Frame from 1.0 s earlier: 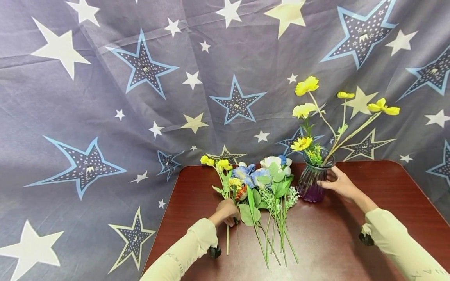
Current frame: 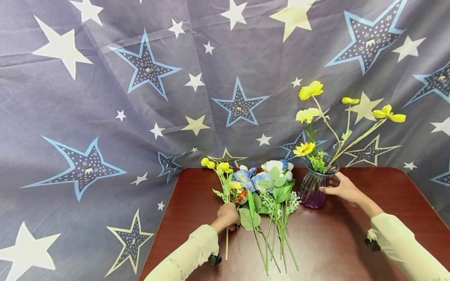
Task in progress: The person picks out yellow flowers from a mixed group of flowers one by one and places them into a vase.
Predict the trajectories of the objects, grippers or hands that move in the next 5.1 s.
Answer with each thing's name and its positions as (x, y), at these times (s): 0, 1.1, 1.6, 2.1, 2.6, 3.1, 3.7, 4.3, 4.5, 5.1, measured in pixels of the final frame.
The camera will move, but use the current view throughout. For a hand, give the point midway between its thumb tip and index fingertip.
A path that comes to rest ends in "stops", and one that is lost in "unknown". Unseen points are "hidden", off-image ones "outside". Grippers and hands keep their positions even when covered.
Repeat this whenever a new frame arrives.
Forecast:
pale yellow carnation: (236, 187) (236, 186) (236, 185) (236, 183) (240, 183) (241, 181) (240, 180) (239, 169) (238, 165) (239, 152)
left hand: (231, 221) (228, 215) (225, 208) (224, 204) (225, 201) (229, 200) (225, 201) (223, 196) (225, 193) (230, 179)

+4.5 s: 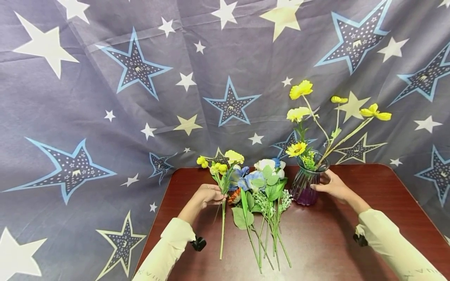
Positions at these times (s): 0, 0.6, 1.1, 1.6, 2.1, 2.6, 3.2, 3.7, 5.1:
pale yellow carnation: (231, 165) (232, 152) (235, 138) (244, 125) (258, 114) (277, 108) (294, 107) (303, 110) (308, 126)
left hand: (218, 193) (223, 179) (230, 165) (242, 152) (257, 144) (274, 139) (288, 137) (297, 139) (301, 148)

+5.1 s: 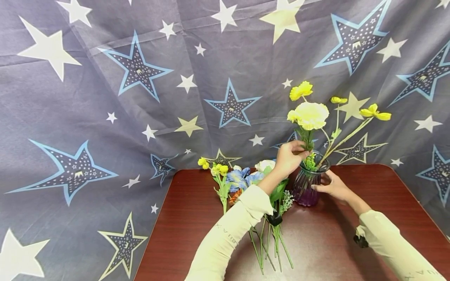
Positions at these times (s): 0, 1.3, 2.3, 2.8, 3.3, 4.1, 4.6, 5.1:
pale yellow carnation: (309, 127) (311, 131) (313, 136) (312, 130) (316, 137) (314, 152) (314, 152) (321, 153)
left hand: (302, 149) (304, 149) (304, 154) (303, 150) (305, 158) (303, 159) (304, 159) (310, 159)

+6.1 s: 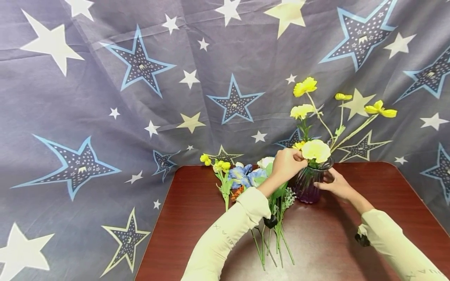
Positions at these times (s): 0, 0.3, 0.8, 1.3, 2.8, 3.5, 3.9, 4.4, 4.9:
left hand: (299, 161) (291, 158) (266, 154) (243, 159) (221, 202) (224, 207) stops

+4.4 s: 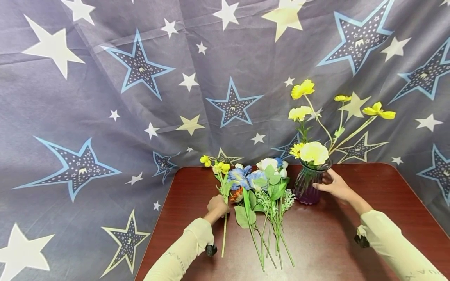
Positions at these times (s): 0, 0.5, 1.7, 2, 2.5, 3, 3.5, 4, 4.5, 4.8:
branching yellow poppy stem: (225, 190) (226, 190) (222, 189) (224, 186) (227, 176) (231, 169) (236, 168) (240, 162) (247, 155) (250, 151)
left hand: (222, 209) (221, 209) (221, 204) (223, 202) (226, 194) (229, 189) (233, 188) (236, 183) (242, 175) (245, 170)

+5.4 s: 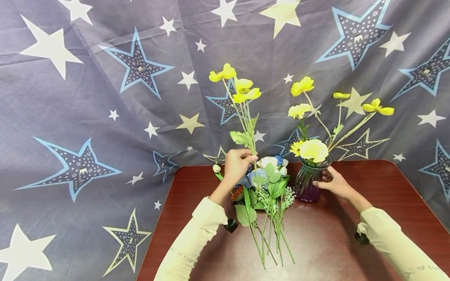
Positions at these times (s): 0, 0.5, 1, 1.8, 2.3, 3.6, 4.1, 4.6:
branching yellow poppy stem: (250, 136) (257, 121) (263, 112) (271, 107) (275, 105) (295, 113) (304, 120) (307, 126)
left hand: (251, 155) (262, 142) (271, 133) (279, 127) (284, 127) (298, 138) (303, 146) (301, 154)

